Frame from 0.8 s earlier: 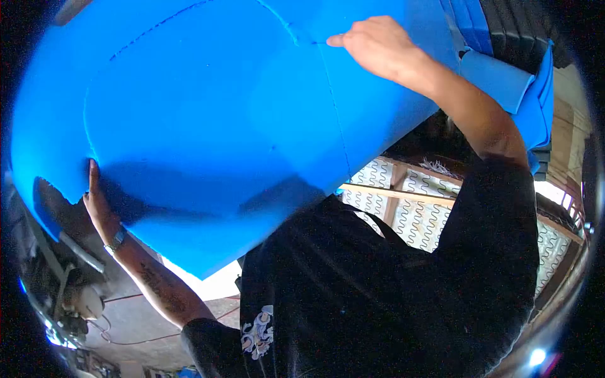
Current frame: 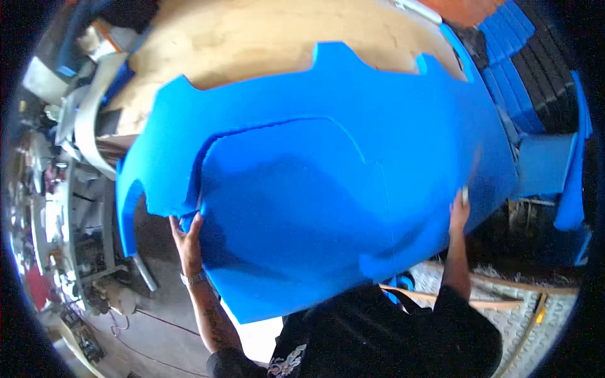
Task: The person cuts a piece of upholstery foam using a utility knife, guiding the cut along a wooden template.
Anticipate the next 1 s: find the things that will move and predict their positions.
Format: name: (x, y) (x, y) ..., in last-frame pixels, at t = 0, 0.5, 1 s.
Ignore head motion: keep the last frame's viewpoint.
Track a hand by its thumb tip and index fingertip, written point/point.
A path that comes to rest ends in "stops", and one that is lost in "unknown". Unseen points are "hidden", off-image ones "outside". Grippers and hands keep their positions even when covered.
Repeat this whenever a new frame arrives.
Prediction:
cut blue foam panel: (288, 215) (291, 200) (82, 192)
large irregular blue foam sheet: (421, 137) (508, 214) (508, 214)
utility knife: (469, 184) (442, 186) (414, 187)
left hand: (198, 213)/(178, 204) (344, 51)/outside (33, 145)/(20, 141)
right hand: (461, 191)/(459, 190) (415, 218)/(425, 213) (394, 187)/(400, 181)

